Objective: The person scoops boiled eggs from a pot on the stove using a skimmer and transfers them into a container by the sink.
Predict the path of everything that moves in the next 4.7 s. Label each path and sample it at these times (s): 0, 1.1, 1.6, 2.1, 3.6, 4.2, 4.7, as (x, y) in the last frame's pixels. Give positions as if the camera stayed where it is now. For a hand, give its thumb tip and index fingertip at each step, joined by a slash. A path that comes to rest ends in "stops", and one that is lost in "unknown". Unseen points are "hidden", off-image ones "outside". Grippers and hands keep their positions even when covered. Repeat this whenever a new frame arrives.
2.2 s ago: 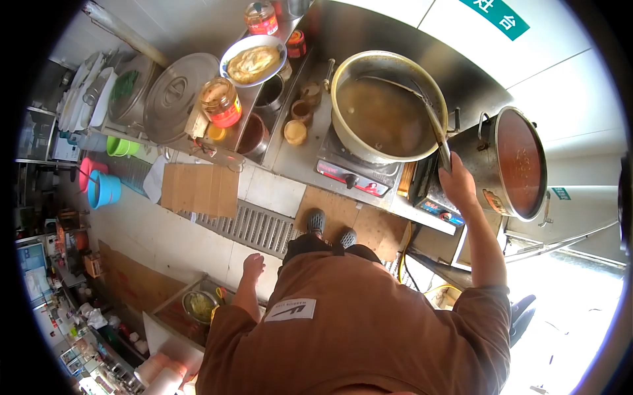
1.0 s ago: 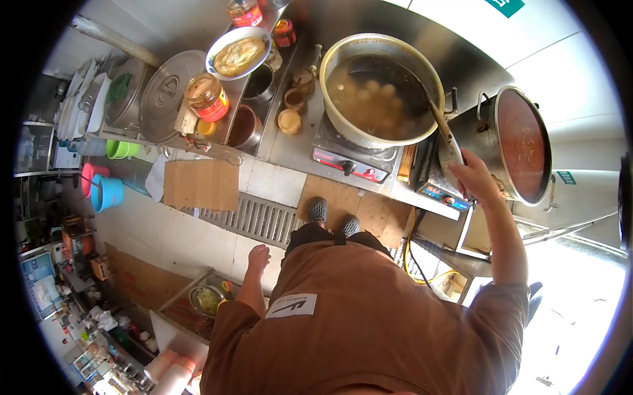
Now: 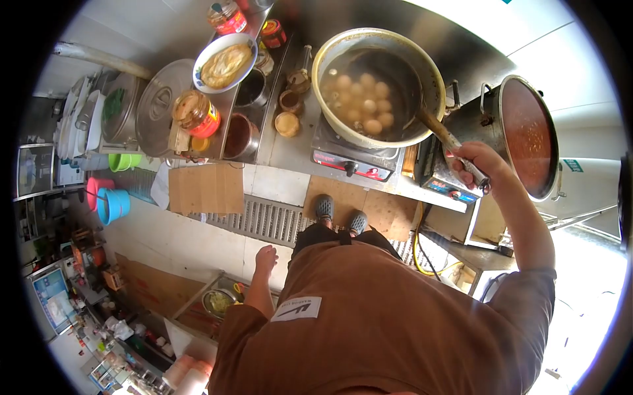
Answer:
long-handled mesh skimmer: (421, 115) (411, 118) (414, 122) (429, 139) (455, 280) outside outside
batch of about a dozen boiled eggs: (362, 102) (359, 84) (365, 82) (396, 83) (472, 174) outside outside
left hand: (275, 250)/(273, 246) (276, 243)/(275, 240) (276, 246)/(274, 242) (279, 246)/(277, 242) (270, 239)/(269, 241) (326, 259)/(324, 258) (356, 328)/(354, 325)
right hand: (457, 148)/(454, 155) (449, 148)/(440, 155) (450, 160)/(439, 163) (459, 188)/(445, 188) (432, 285)/(428, 296) outside outside

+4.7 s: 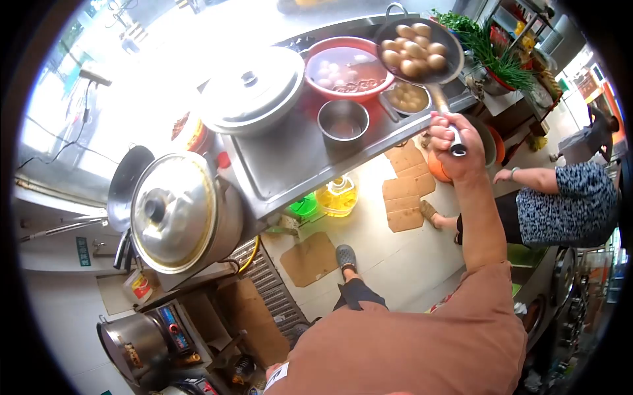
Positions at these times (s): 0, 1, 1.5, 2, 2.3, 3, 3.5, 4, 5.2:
long-handled mesh skimmer: (432, 85) (426, 91) (434, 85) (447, 77) (310, 99) outside outside outside outside
batch of about a dozen boiled eggs: (413, 51) (413, 78) (406, 82) (396, 95) hidden hidden hidden hidden hidden
left hand: (279, 363)/(281, 363) (278, 351)/(278, 350) (280, 353)/(278, 352) (281, 361)/(283, 361) (282, 378)/(283, 377) outside outside outside outside
right hand: (445, 113)/(437, 115) (426, 92)/(428, 94) (431, 93)/(434, 95) (440, 83)/(446, 90) (351, 180)/(327, 160) outside outside outside outside

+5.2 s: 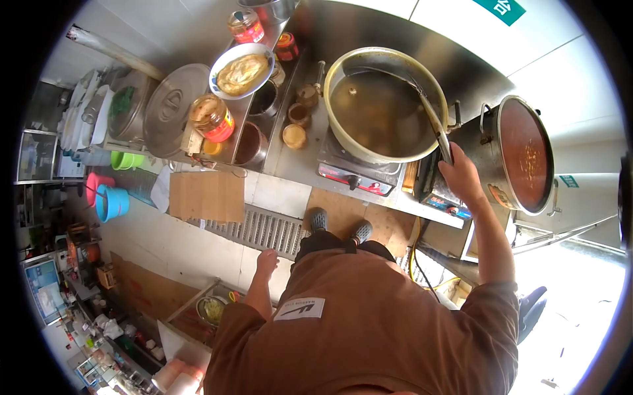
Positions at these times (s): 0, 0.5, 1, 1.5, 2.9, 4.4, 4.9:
long-handled mesh skimmer: (422, 98) (429, 107) (430, 118) (431, 122) (424, 109) (434, 118) (433, 121)
batch of seven boiled eggs: (381, 118) (372, 115) (366, 119) (372, 123) (373, 121) (385, 122) (383, 118)
left hand: (276, 253)/(276, 250) (278, 250)/(278, 249) (275, 250)/(275, 248) (278, 249)/(277, 247) (284, 243)/(282, 241) (289, 243)/(287, 240) (292, 241)/(289, 239)
right hand: (445, 162)/(451, 144) (445, 166)/(446, 165) (450, 177)/(452, 178) (457, 180)/(457, 181) (461, 180)/(459, 163) (479, 166)/(476, 171) (479, 172)/(479, 178)

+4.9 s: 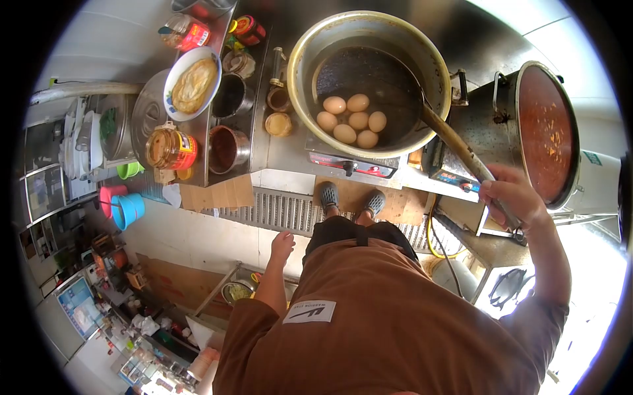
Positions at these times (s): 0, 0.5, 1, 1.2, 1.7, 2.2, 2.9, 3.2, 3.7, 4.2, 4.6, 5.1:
long-handled mesh skimmer: (425, 111) (425, 109) (430, 107) (433, 108) (427, 110) (422, 110) (415, 110) (420, 115) (413, 120) (406, 136) (437, 150) (468, 274)
batch of seven boiled eggs: (351, 119) (353, 123) (349, 124) (350, 124) (350, 124) (347, 121) (345, 121) (347, 122) (339, 118) (339, 98) (390, 99) (490, 253)
right hand: (486, 185)/(487, 190) (479, 201)/(471, 178) (476, 207)/(474, 179) (480, 206)/(479, 181) (478, 208)/(473, 182) (470, 200)/(460, 190) (463, 203)/(455, 191) (474, 202)/(463, 188) (472, 194)/(460, 190) (458, 202)/(437, 202) (470, 224)/(449, 221) (442, 305)/(434, 307)

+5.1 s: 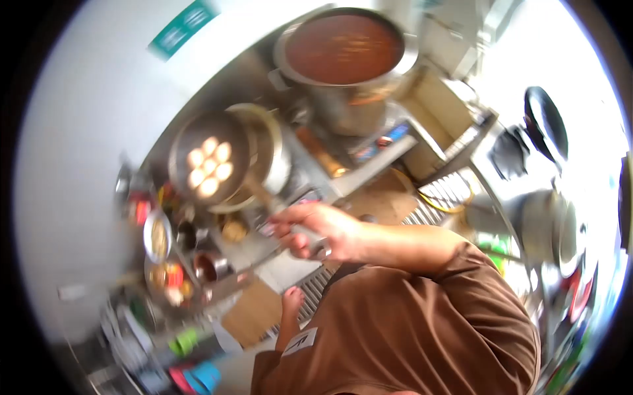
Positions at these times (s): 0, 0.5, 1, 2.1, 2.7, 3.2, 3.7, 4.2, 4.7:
long-handled mesh skimmer: (247, 183) (531, 315) (582, 343) (565, 343) (572, 358) (576, 343) (399, 232) (237, 133) (218, 141)
batch of seven boiled eggs: (210, 166) (560, 295) hidden (569, 331) hidden hidden hidden hidden hidden
left hand: (298, 290)/(299, 288) (307, 284)/(307, 282) (397, 288)/(396, 288) (462, 321)/(455, 316) (455, 301)/(452, 299) (383, 303)/(383, 303) (310, 334)/(313, 335) (341, 338)/(341, 335) (298, 314)/(299, 313)
right hand: (279, 216)/(278, 223) (498, 352)/(489, 351) (569, 358)/(571, 350) (564, 342)/(563, 343) (573, 352)/(572, 352) (545, 369)/(547, 358) (462, 311)/(442, 293) (319, 172)/(311, 150) (282, 164)/(269, 144)

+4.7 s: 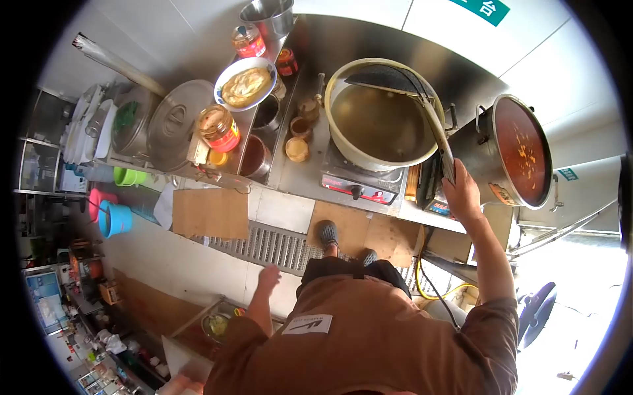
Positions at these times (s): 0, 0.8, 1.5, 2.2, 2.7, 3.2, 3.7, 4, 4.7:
long-handled mesh skimmer: (423, 101) (411, 96) (404, 102) (421, 110) (440, 114) (432, 113) (430, 108) stops
left hand: (277, 267)/(278, 267) (292, 278)/(290, 276) (295, 274)/(292, 272) (294, 273)/(292, 271) (295, 268)/(293, 265) (295, 267)/(293, 265) (297, 270)/(294, 269) (299, 273)/(296, 271) (302, 272)/(300, 271)
right hand: (447, 181)/(456, 159) (448, 163)/(452, 143) (452, 163)/(452, 141) (461, 175)/(458, 162) (485, 193)/(481, 175) (480, 182)/(479, 163) (484, 169)/(481, 149) (489, 163)/(484, 143) (503, 129)/(488, 109)

